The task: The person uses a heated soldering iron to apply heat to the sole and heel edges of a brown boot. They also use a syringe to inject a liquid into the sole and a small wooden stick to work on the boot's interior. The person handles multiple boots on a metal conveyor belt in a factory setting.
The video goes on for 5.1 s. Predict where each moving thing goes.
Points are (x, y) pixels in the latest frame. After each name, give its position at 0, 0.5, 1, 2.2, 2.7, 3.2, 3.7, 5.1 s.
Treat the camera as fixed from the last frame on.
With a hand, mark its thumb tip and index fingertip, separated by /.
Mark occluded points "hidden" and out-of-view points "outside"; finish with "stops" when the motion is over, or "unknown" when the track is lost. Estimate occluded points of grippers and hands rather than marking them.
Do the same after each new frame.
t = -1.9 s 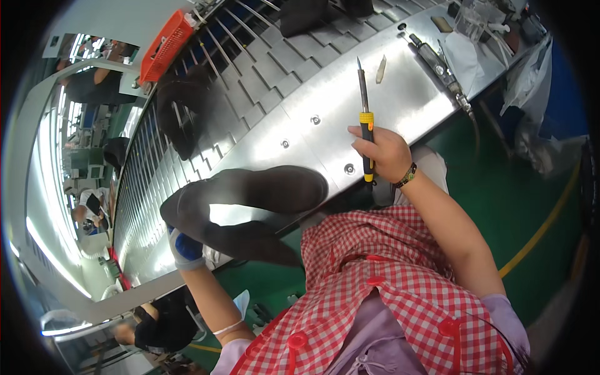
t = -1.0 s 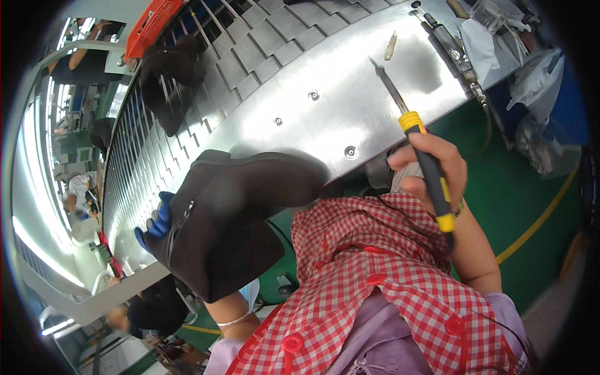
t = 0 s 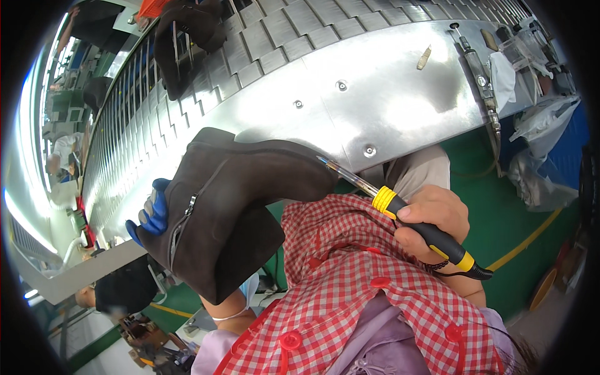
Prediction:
brown suede boot: (225, 202) (227, 203) (224, 203) (220, 199) (219, 205) (218, 209) (219, 204) (213, 208)
yellow and black soldering iron: (398, 208) (383, 202) (368, 198) (353, 145) (331, 145) (329, 149) (368, 132) (402, 108)
left hand: (136, 216)/(152, 228) (132, 218)/(150, 192) (143, 209)/(157, 219) (151, 213)/(158, 184) (170, 215)/(158, 193) (144, 222)/(158, 193) (153, 218)/(164, 195) (145, 211)/(162, 195)
right hand: (388, 230)/(401, 212) (381, 213)/(394, 200) (365, 207)/(376, 194) (333, 175)/(340, 163) (313, 174)/(319, 156) (316, 173)/(320, 161) (374, 160)/(354, 143) (406, 148)/(417, 103)

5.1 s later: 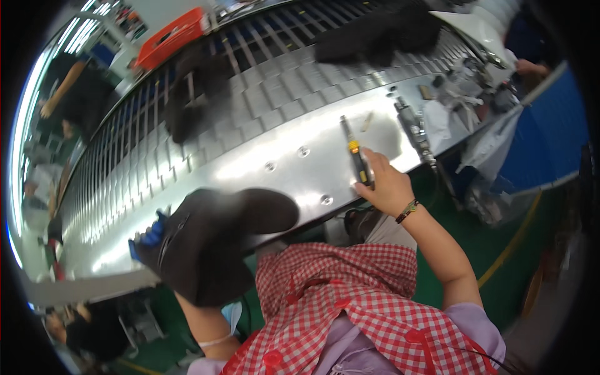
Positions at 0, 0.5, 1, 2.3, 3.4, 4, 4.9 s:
brown suede boot: (206, 239) (217, 229) (219, 222) (200, 245) (207, 255) (202, 254) (197, 246)
clear plastic syringe: hidden (472, 104) (469, 94) (367, 189) (270, 207) (269, 209) (297, 213)
left hand: (142, 234)/(162, 221) (190, 167)/(212, 156) (196, 154)/(215, 143) (141, 248)/(149, 229) (136, 259)/(140, 243) (138, 263)/(142, 246) (135, 249)/(141, 229)
right hand: (361, 184)/(366, 150) (477, 111)/(479, 108) (462, 92)/(463, 94) (374, 211)/(367, 194) (308, 199)/(296, 229) (302, 201)/(296, 228) (329, 217)/(318, 235)

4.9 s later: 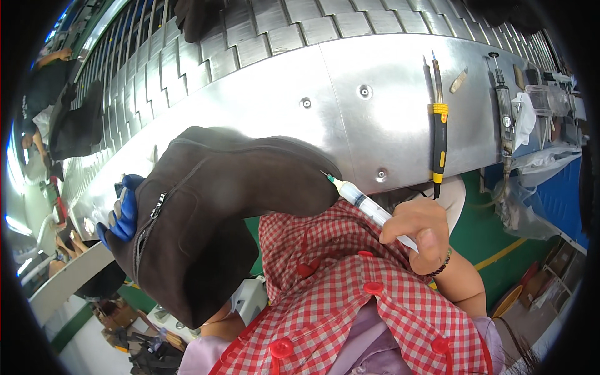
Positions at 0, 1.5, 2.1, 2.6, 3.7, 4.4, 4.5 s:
brown suede boot: (202, 202) (206, 194) (126, 170) (185, 188) (191, 198) (213, 223) (212, 223)
clear plastic syringe: (369, 207) (352, 242) (359, 241) (366, 240) (370, 243) (381, 238) (381, 238)
left hand: (117, 219)/(125, 184) (128, 214)/(126, 181) (38, 199)/(38, 159) (114, 172)/(88, 133) (149, 183)/(135, 154) (167, 240)/(139, 209) (166, 240)/(139, 209)
right hand: (416, 232)/(385, 238) (352, 288)/(351, 268) (368, 279)/(359, 268) (384, 273)/(368, 265) (385, 273)/(369, 266) (384, 278)/(372, 268) (382, 279)/(372, 269)

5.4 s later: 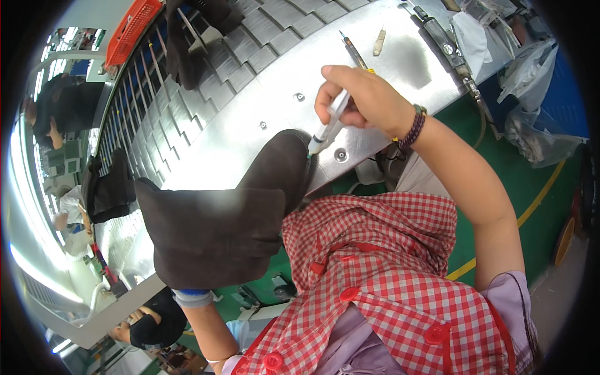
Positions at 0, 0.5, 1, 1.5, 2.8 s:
clear plastic syringe: (330, 120) (312, 102) (296, 91) (294, 94) (322, 283)
left hand: (196, 240)/(173, 223) (198, 241)/(174, 223) (196, 244)/(172, 227) (193, 245)/(170, 228) (202, 263)/(179, 248)
right hand: (324, 69)/(329, 122) (295, 54)/(306, 97) (280, 52)/(286, 87) (273, 46)/(288, 91) (362, 344)/(338, 310)

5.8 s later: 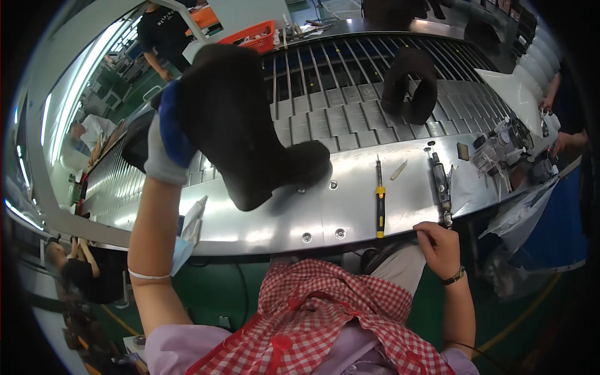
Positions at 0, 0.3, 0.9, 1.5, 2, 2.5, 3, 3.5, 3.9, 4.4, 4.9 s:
brown suede boot: (242, 127) (223, 166) (232, 236) (246, 200) (239, 186) (219, 229) (214, 232) (210, 234) (209, 234) stops
yellow and black soldering iron: (381, 197) (381, 197) (381, 200) (443, 251) (438, 254) (434, 263) (366, 234) (335, 227) (329, 225) (344, 242) (326, 233)
left hand: (171, 93)/(196, 77) (180, 172)/(170, 148) (175, 243)/(174, 242) (217, 230)/(214, 215) (197, 180)/(201, 163) (201, 224)/(189, 214) (200, 210)/(185, 202) (194, 205)/(178, 197) (192, 203)/(176, 195) (194, 199)/(178, 189) (189, 200)/(174, 189)
right hand: (421, 233)/(419, 229) (400, 234)/(393, 221) (386, 221)/(379, 212) (431, 267)/(448, 264) (421, 281)/(444, 245) (436, 300)/(444, 264) (383, 241)/(381, 238) (343, 229)/(343, 229) (334, 228)/(336, 227) (347, 250)/(352, 246) (329, 241)/(335, 237)

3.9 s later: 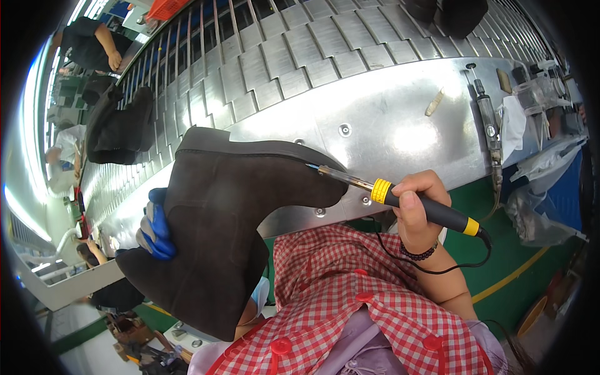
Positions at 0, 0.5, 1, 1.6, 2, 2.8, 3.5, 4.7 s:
brown suede boot: (214, 221) (213, 221) (208, 222) (211, 218) (204, 220) (200, 220) (204, 205) (209, 214)
yellow and black soldering iron: (394, 195) (419, 222) (395, 213) (405, 233) (382, 218) (367, 221) (355, 207) (346, 209)
left hand: (176, 199)/(151, 194) (176, 192)/(152, 184) (171, 196)/(146, 186) (176, 222)/(155, 208) (171, 235)/(150, 221) (166, 236)/(145, 219) (138, 217)/(133, 190) (164, 250)/(161, 233)
right hand: (397, 196)/(396, 191) (415, 225)/(420, 217) (393, 217)/(399, 209) (396, 247)/(410, 229) (375, 229)/(392, 214) (362, 227)/(377, 216) (345, 211)/(362, 201) (340, 208)/(353, 202)

